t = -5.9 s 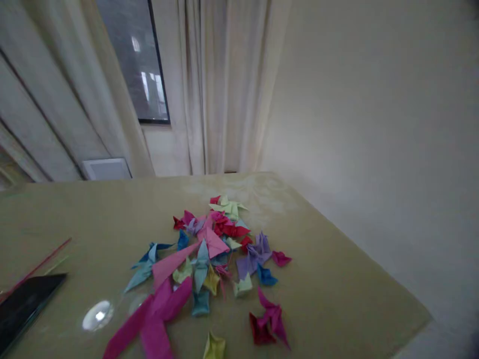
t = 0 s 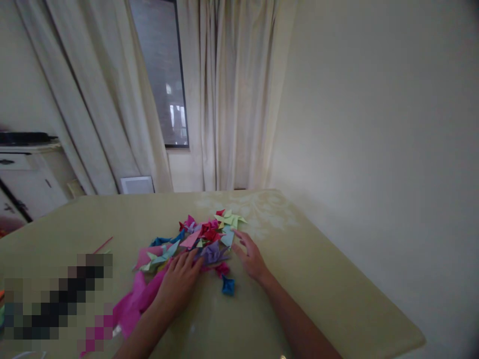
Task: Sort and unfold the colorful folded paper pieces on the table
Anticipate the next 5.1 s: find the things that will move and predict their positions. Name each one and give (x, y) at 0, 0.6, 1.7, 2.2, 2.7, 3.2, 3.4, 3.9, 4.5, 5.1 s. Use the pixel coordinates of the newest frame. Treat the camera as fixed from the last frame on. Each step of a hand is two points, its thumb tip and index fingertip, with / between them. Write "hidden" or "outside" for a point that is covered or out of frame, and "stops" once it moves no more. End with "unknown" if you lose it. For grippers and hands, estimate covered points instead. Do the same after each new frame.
light blue folded paper triangle: (228, 237) (228, 237) (224, 246) (215, 254) (217, 246) (217, 247) (225, 252) (219, 255) (220, 245) (225, 244)
light green folded paper triangle: hidden hidden hidden hidden hidden (224, 235) (233, 237) (239, 253) (233, 276) (229, 278)
purple folded paper triangle: (215, 256) (203, 256) (203, 256) (184, 259) (185, 261) stops
light green paper pinwheel: (231, 219) (231, 219) (228, 222) (216, 239) (230, 238) (241, 242) (236, 247) stops
small lavender paper flower: (212, 250) (211, 251) (211, 251) (187, 249) (190, 250) stops
large magenta paper pinwheel: (137, 302) (129, 308) stops
small blue folded paper: (228, 286) (226, 281) (183, 283) stops
magenta and red paper flower: (252, 318) (252, 318) (252, 318) (252, 318) (168, 278) stops
left hand: (189, 273)/(205, 259) (229, 277)/(229, 256) (234, 274)/(235, 259) (207, 264)/(207, 261) (199, 260)/(205, 260) (218, 253)/(219, 253) (227, 260)/(228, 263) (222, 254)/(222, 263) (224, 257)/(225, 249) (229, 261)/(234, 264)
right hand: (232, 245)/(232, 231) (232, 254)/(234, 260) (231, 229)/(232, 217) (227, 247)/(224, 236) (229, 255)/(230, 238) (238, 246)/(237, 237) (235, 252)/(233, 253) (244, 244)/(244, 254) (230, 258)/(233, 259) (230, 258)/(232, 266)

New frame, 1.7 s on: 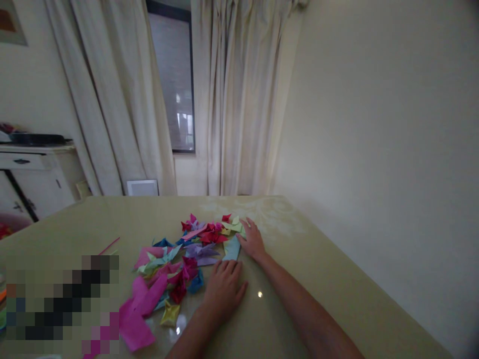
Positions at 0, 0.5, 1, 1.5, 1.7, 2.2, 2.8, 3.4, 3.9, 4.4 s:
light blue folded paper triangle: (232, 250) (223, 258) (225, 250) (226, 250) (235, 256) (230, 258) (230, 249) (235, 248) (230, 255) (232, 256)
light green folded paper triangle: hidden hidden hidden (233, 238) (242, 241) (249, 257) (242, 282) (239, 283) (251, 264) (256, 249)
purple folded paper triangle: (205, 259) (192, 263) (193, 264) stops
light green paper pinwheel: (236, 226) (225, 243) (239, 242) (253, 245) stops
magenta and red paper flower: (184, 277) (184, 277) (174, 280) (177, 284) stops
left hand: (242, 280)/(243, 265) (214, 269)/(214, 266) (207, 265)/(212, 265) (228, 257)/(227, 257) (237, 265)/(237, 268) (232, 258)/(231, 267) (234, 261)/(234, 253) (239, 265)/(242, 269) (231, 260)/(234, 261) (233, 260)/(236, 260)
right hand: (238, 234)/(238, 221) (235, 252)/(232, 240) (236, 260)/(237, 243) (247, 250)/(245, 242) (245, 256)/(243, 258) (254, 248)/(254, 260) (239, 263)/(242, 264) (240, 262)/(241, 271) (258, 246)/(257, 251) (254, 251)/(257, 248)

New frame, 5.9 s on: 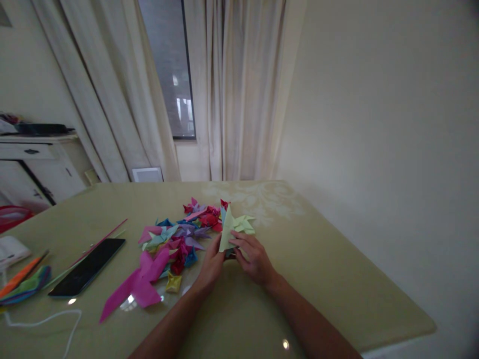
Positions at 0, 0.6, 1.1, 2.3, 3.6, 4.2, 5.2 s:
light blue folded paper triangle: (230, 253) (227, 225) hidden (236, 229) (257, 215) (257, 215) (263, 210)
light green folded paper triangle: (227, 231) (231, 235) (236, 233) (239, 251) (248, 233) (248, 233) (253, 226)
purple folded paper triangle: (195, 243) (195, 243) (195, 243) (195, 243) (195, 243) (195, 243) (238, 265)
left hand: (233, 245)/(231, 232) (230, 238)/(233, 234) (237, 242)/(238, 242) (241, 247)/(245, 246) (222, 253)/(224, 247) (223, 252)/(224, 247) (234, 258)/(237, 245)
right hand: (237, 250)/(228, 242) (238, 246)/(232, 244) (240, 240)/(239, 228) (237, 242)/(238, 244) (252, 227)/(256, 234) (253, 226)/(256, 234) (259, 221)/(262, 230)

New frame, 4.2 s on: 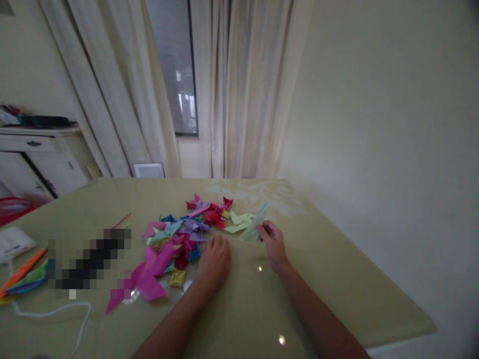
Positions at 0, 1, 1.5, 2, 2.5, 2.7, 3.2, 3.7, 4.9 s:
light blue folded paper triangle: (261, 213) (268, 205) (262, 208) (254, 212) (237, 240) (228, 250) (222, 253) (218, 249) (251, 274)
light green folded paper triangle: (251, 230) (257, 224) (254, 229) (249, 237) (241, 251) (238, 257) (230, 272) hidden hidden
purple folded paper triangle: (198, 238) (242, 261) (237, 261) (234, 243) (226, 259) (230, 274) hidden hidden hidden
left hand: (226, 249)/(226, 244) (236, 254)/(240, 242) (232, 256)/(229, 245) (232, 231)/(229, 231) (225, 230)/(233, 239) (218, 231)/(235, 234) (213, 225)/(224, 228) (215, 222)/(215, 230) (255, 294)/(256, 263)
right hand: (257, 224)/(259, 231) (263, 219)/(265, 228) (258, 223)/(258, 229) (252, 229)/(254, 235) (244, 245)/(237, 239) (236, 253)/(226, 246) (233, 255)/(222, 252) (222, 268)/(226, 259) (254, 232)/(255, 228)

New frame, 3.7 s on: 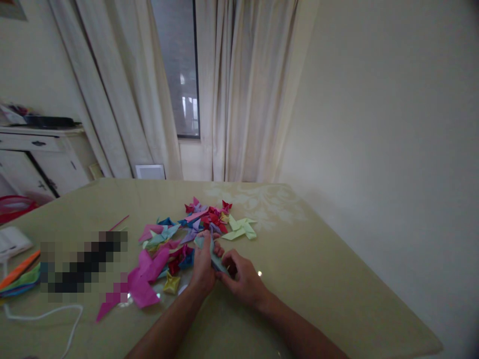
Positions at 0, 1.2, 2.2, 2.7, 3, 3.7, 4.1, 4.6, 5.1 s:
light blue folded paper triangle: (213, 257) (247, 284) (245, 298) stops
light green paper pinwheel: (241, 229) (241, 229) (250, 203) stops
small red paper flower: hidden hidden (223, 207) (230, 223) (243, 227) (248, 231) (249, 235) (246, 231) (236, 228)
small lavender paper flower: (215, 229) (215, 229) (220, 230) (222, 230) (238, 239) (230, 237) (228, 236) (225, 234) (231, 239)
left hand: (212, 228)/(212, 236) (252, 304)/(253, 271) (264, 310)/(263, 287) (254, 283)/(257, 276) (231, 243)/(226, 234) (227, 236)/(222, 237) (224, 236)/(220, 232) (224, 237)/(220, 232) (229, 238)/(223, 237)
right hand: (218, 276)/(223, 266) (252, 239)/(253, 234) (224, 210)/(229, 206) (227, 228)/(227, 228) (242, 237)/(244, 237) (254, 227)/(256, 228) (255, 228)/(258, 227) (254, 229)/(256, 227) (237, 242)/(240, 240)

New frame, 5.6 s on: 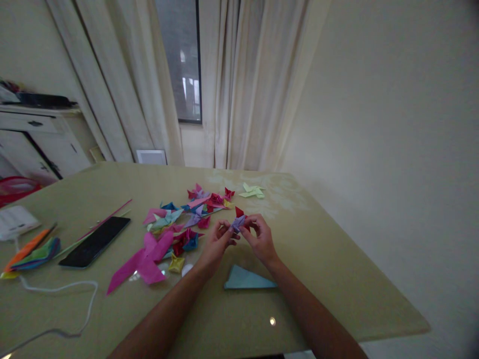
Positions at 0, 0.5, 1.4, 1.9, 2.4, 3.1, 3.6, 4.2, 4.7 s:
small red paper flower: (239, 213) (241, 215) (241, 219) (242, 218) (253, 214) (234, 225) (234, 225) (233, 223) (237, 225)
small lavender paper flower: (238, 224) (237, 229) (235, 228) (240, 222) (232, 221) (233, 215) (236, 215) (236, 213) (245, 221)
left hand: (236, 228)/(228, 228) (233, 225)/(230, 224) (233, 226)/(230, 226) (240, 230)/(236, 221) (231, 224)/(227, 223) (237, 229)/(237, 225) (237, 229)/(238, 226) (232, 225)/(236, 228) (236, 229)/(238, 217)
right hand: (241, 226)/(245, 226) (240, 228)/(242, 227) (239, 229)/(240, 227) (243, 226)/(244, 225) (262, 213)/(264, 210) (249, 218)/(247, 216) (237, 228)/(239, 225) (237, 230)/(238, 225) (236, 232)/(237, 229)

